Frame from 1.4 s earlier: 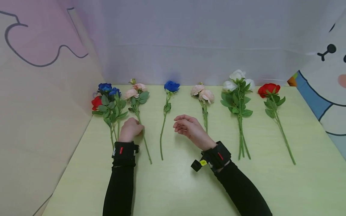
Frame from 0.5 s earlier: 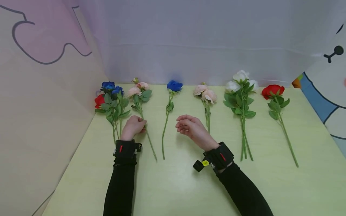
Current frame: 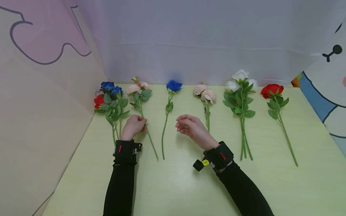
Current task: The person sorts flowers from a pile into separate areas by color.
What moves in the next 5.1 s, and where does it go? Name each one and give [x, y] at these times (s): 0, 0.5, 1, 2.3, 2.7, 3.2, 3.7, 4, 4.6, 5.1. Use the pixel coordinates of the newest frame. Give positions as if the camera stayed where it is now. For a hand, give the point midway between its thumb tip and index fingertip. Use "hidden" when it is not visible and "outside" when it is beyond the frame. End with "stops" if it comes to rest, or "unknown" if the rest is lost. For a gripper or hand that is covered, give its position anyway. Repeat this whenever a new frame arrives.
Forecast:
pink flower sprig with bud: [143, 117] [143, 115] [143, 111] [161, 100] [162, 98] [166, 99] [170, 104] [172, 106] [180, 106] [195, 108]
left hand: [145, 122] [145, 119] [146, 116] [165, 113] [167, 112] [171, 114] [174, 114] [175, 114] [171, 111] [166, 109]
right hand: [178, 121] [178, 120] [178, 121] [179, 120] [175, 125] [171, 129] [172, 133] [172, 133] [179, 131] [194, 132]

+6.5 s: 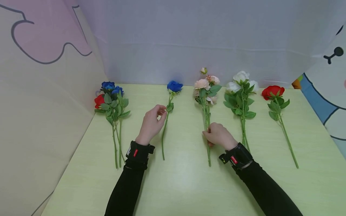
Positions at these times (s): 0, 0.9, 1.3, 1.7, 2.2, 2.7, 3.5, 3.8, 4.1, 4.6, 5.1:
left hand: [166, 111] [166, 111] [166, 111] [166, 111] [162, 110] [154, 110] [130, 120] [122, 126] [119, 131] [120, 134] [119, 135]
right hand: [205, 137] [204, 135] [205, 133] [206, 122] [194, 118] [185, 116] [165, 122] [157, 124] [153, 127] [151, 130] [153, 131]

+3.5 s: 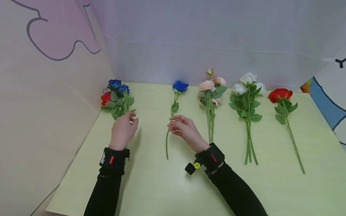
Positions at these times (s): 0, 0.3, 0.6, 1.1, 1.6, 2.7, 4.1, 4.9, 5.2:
large leafy blue rose: [126, 110] [126, 110] [126, 110] [126, 110] [126, 117] [137, 116] [143, 118] [143, 112] [148, 111]
blue and teal rose: [118, 111] [118, 111] [118, 111] [118, 111] [118, 112] [131, 112] [132, 115] stops
red rose: [116, 118] [116, 118] [116, 118] [116, 118] [117, 121] [130, 118] stops
left hand: [136, 118] [127, 124] [124, 128] [125, 132] [124, 133] [132, 131] [143, 126] [145, 126] [148, 126]
right hand: [170, 121] [162, 123] [158, 126] [156, 129] [158, 129] [163, 129] [168, 128] [169, 127] [174, 125]

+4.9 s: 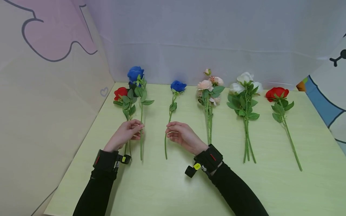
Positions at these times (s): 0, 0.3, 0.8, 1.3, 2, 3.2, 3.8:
large leafy blue rose: [142, 112] [146, 111] [158, 110] [173, 113] [171, 116] [167, 116] [165, 116]
left hand: [143, 126] [147, 126] [157, 125] [171, 127] [168, 129] [163, 128] [162, 127]
right hand: [167, 127] [172, 125] [185, 121] [187, 122] [186, 123] [196, 121] [210, 128]

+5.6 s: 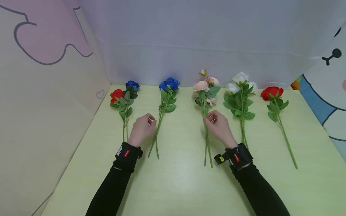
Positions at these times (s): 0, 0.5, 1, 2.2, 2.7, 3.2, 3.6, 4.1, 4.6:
left hand: [154, 121] [146, 120] [134, 123] [123, 134] [124, 136] [126, 138] [126, 138] [129, 134] [133, 131]
right hand: [204, 118] [193, 118] [181, 120] [165, 130] stops

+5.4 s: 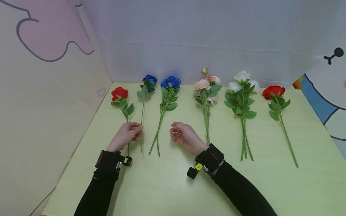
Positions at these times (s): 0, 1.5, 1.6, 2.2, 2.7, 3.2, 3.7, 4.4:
blue and teal rose: [143, 112] [159, 118] [159, 117] [161, 116] [161, 116] [162, 115] [164, 115] [167, 115]
blue rose with curved stem: [161, 116] [161, 116] [161, 116] [162, 117] [163, 116] [162, 116] [164, 115] [168, 116]
left hand: [142, 127] [157, 128] [158, 129] [160, 128] [160, 129] [160, 128] [162, 127] [165, 127]
right hand: [171, 127] [178, 124] [179, 123] [179, 124] [187, 122] [207, 121] [209, 132] [208, 132]

